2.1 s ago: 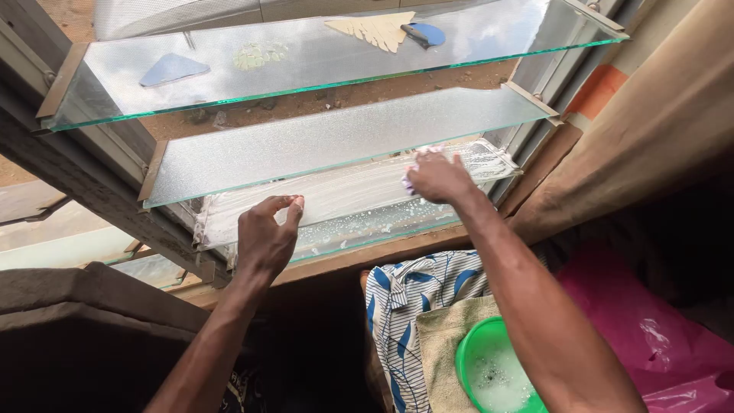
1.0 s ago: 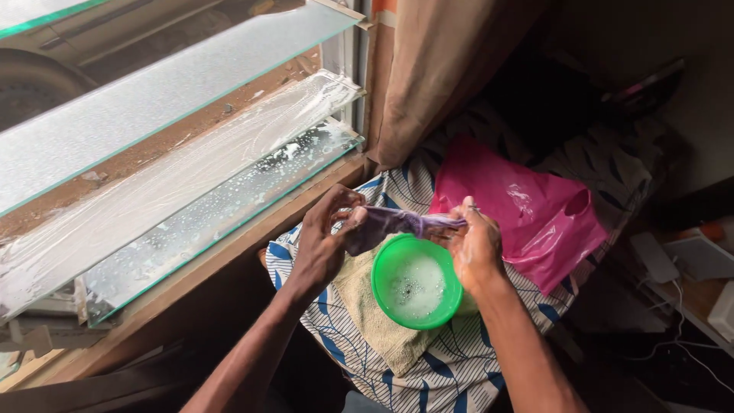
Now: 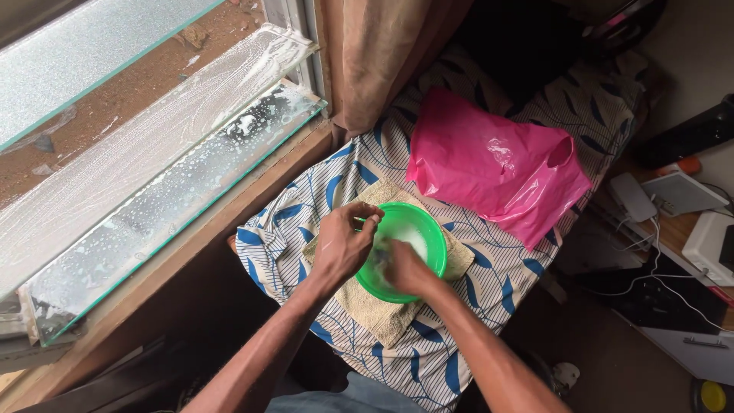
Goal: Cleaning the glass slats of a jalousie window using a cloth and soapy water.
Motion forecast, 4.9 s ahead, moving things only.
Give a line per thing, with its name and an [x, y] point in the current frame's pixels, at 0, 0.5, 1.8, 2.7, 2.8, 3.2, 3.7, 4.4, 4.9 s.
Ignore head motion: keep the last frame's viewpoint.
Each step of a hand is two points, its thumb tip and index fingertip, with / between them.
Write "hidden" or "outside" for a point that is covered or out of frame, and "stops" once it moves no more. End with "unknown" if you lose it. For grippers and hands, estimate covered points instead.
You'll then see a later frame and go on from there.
purple cloth: [384, 259] [388, 255] [402, 252] [403, 256] [404, 253] [399, 247] [406, 250] [388, 235] [407, 249]
left hand: [375, 215]/[379, 214] [374, 219]/[380, 216] [393, 234]/[387, 233] [384, 259]/[389, 239] [387, 252]/[387, 244] [377, 228]/[375, 233] [388, 226]/[399, 232] [390, 239]/[374, 236] [369, 245]/[376, 244]
right hand: [381, 263]/[375, 253] [387, 256]/[394, 236] [411, 221]/[408, 241] [411, 233]/[403, 208] [412, 238]/[407, 207] [424, 249]/[426, 244] [426, 230]/[408, 236] [422, 240]/[409, 232] [398, 253]/[396, 225]

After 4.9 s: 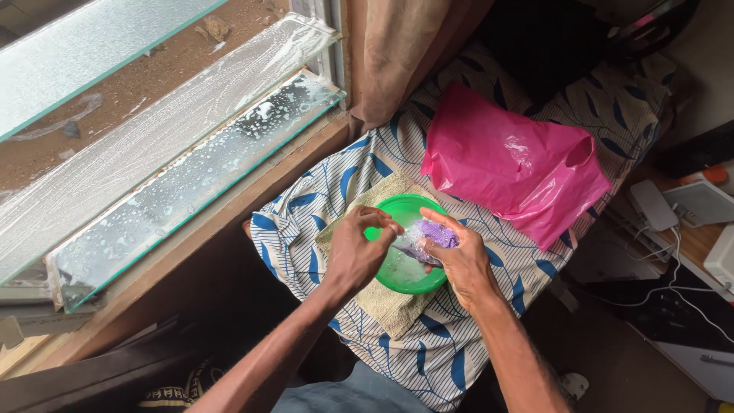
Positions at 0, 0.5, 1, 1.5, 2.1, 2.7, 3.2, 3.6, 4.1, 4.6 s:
purple cloth: [429, 240] [419, 241] [417, 241] [408, 238] [425, 214] [407, 219] [403, 204] [299, 91] [156, 128] [91, 188]
left hand: [391, 232]/[398, 232] [393, 237]/[398, 221] [396, 213]/[393, 228] [412, 210]/[399, 207] [426, 236]/[430, 229] [407, 208]/[397, 201] [387, 185]/[387, 179] [195, 146]/[195, 143] [92, 178]/[85, 181] [48, 188]/[59, 197]
right hand: [419, 243]/[419, 214] [420, 237]/[416, 219] [438, 223]/[422, 218] [421, 243]/[416, 236] [437, 219]/[425, 214] [435, 221]/[429, 218] [411, 208]/[402, 186] [308, 94]/[299, 66] [162, 125]/[167, 114] [103, 183]/[96, 173]

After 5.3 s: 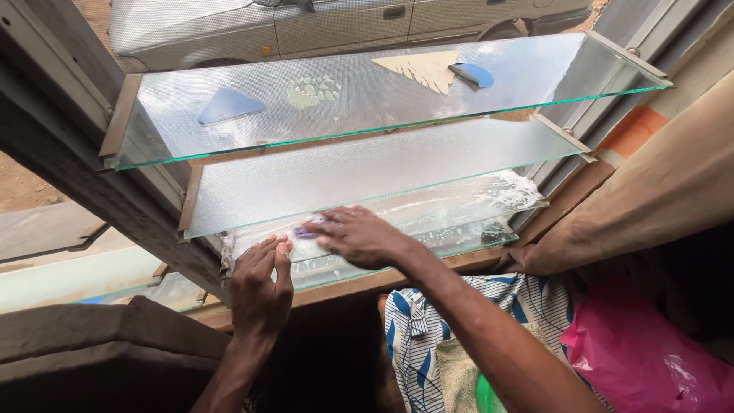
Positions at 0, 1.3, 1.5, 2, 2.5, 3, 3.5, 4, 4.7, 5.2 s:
purple cloth: [310, 228] [258, 253] [408, 206] [429, 197] [425, 204] [367, 213] [529, 172] [491, 183] [452, 196] [522, 175]
left hand: [282, 248]/[288, 242] [224, 254]/[230, 236] [240, 252]/[253, 249] [361, 250]/[345, 229] [343, 239]/[358, 219] [355, 220]/[350, 220] [367, 203]/[343, 212] [362, 199]/[337, 217] [365, 199]/[339, 212] [359, 202]/[334, 218]
right hand: [316, 242]/[304, 225] [253, 269]/[246, 258] [404, 210]/[407, 194] [422, 194]/[431, 184] [443, 214]/[441, 195] [378, 208]/[370, 206] [532, 170]/[534, 154] [479, 195]/[481, 176] [458, 193]/[465, 190] [529, 175]/[539, 163]

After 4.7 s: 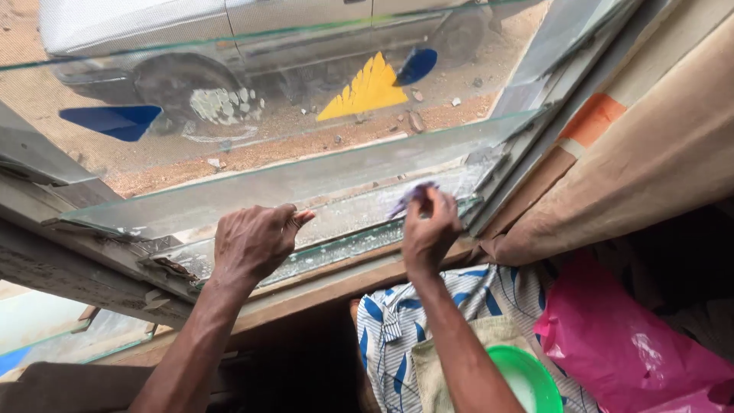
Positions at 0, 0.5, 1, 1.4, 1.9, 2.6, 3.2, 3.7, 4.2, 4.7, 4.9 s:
purple cloth: [413, 198] [485, 172] [484, 173] [463, 184] [446, 191] [422, 195] [452, 182] [459, 171] [215, 244] [321, 213] [184, 252]
left hand: [312, 214]/[287, 229] [307, 217]/[282, 236] [310, 215]/[284, 232] [307, 216]/[283, 233] [306, 214]/[283, 229] [304, 208]/[280, 236] [305, 210]/[284, 231] [297, 212]/[288, 218] [176, 238]/[196, 228] [126, 242]/[165, 235] [120, 238]/[163, 230]
right hand: [419, 195]/[426, 191] [492, 172]/[501, 158] [493, 172]/[496, 168] [453, 190]/[455, 190] [447, 197]/[445, 203] [419, 192]/[423, 193] [457, 177]/[466, 167] [465, 162]/[463, 155] [217, 249]/[213, 237] [329, 210]/[330, 206] [166, 275]/[160, 257]

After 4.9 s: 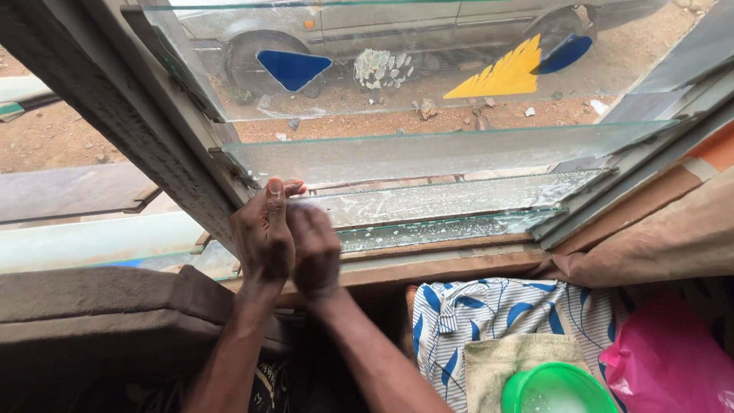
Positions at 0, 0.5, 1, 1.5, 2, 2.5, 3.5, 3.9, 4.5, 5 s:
purple cloth: [305, 206] [312, 214] [346, 223] [286, 209] [296, 222] [473, 208] [544, 196] [435, 188] [360, 203] [333, 211]
soapy glass window slat: [434, 198] [429, 193] [426, 199] [424, 197] [423, 199] [430, 202] [421, 205] [420, 205] [429, 206] [424, 213]
left hand: [274, 182]/[298, 183] [281, 188]/[294, 186] [274, 192]/[294, 193] [253, 195]/[288, 189] [304, 210]/[302, 199] [308, 206]/[311, 201] [315, 205]/[313, 201] [316, 206]/[312, 203] [305, 200]/[305, 199] [274, 199]/[283, 202]
right hand: [287, 224]/[287, 207] [310, 218]/[326, 208] [350, 212]/[361, 217] [277, 217]/[287, 204] [287, 231]/[291, 233] [486, 204]/[484, 207] [552, 191]/[569, 188] [423, 224]/[428, 195] [369, 205]/[356, 191] [333, 212]/[336, 215]

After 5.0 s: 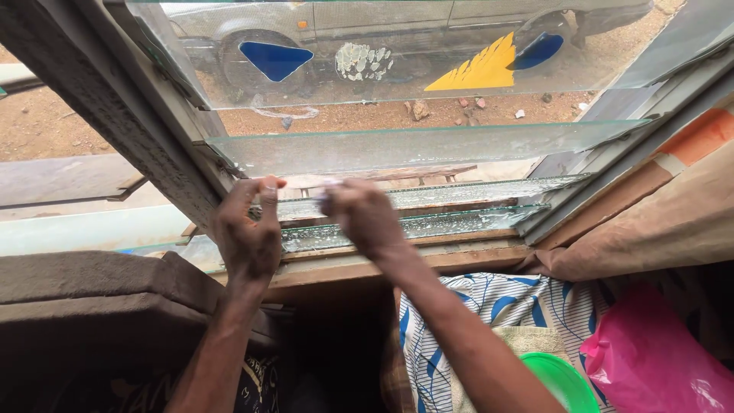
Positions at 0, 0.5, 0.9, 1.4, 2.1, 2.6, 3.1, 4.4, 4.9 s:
purple cloth: [328, 195] [503, 203] [410, 188] [521, 174] [295, 199] [430, 201] [484, 186] [581, 178] [590, 183]
left hand: [271, 179]/[279, 183] [306, 218]/[301, 222] [300, 221]/[292, 225] [291, 221]/[288, 238] [253, 220]/[270, 250] [356, 193]/[356, 219] [459, 235]/[435, 197] [583, 166]/[567, 172] [594, 163]/[575, 163]
right hand: [328, 197]/[330, 199] [501, 207]/[506, 192] [384, 207]/[391, 187] [487, 179]/[505, 163] [280, 221]/[269, 199] [425, 211]/[424, 188] [490, 190]/[492, 174] [616, 206]/[605, 186] [594, 204]/[587, 187]

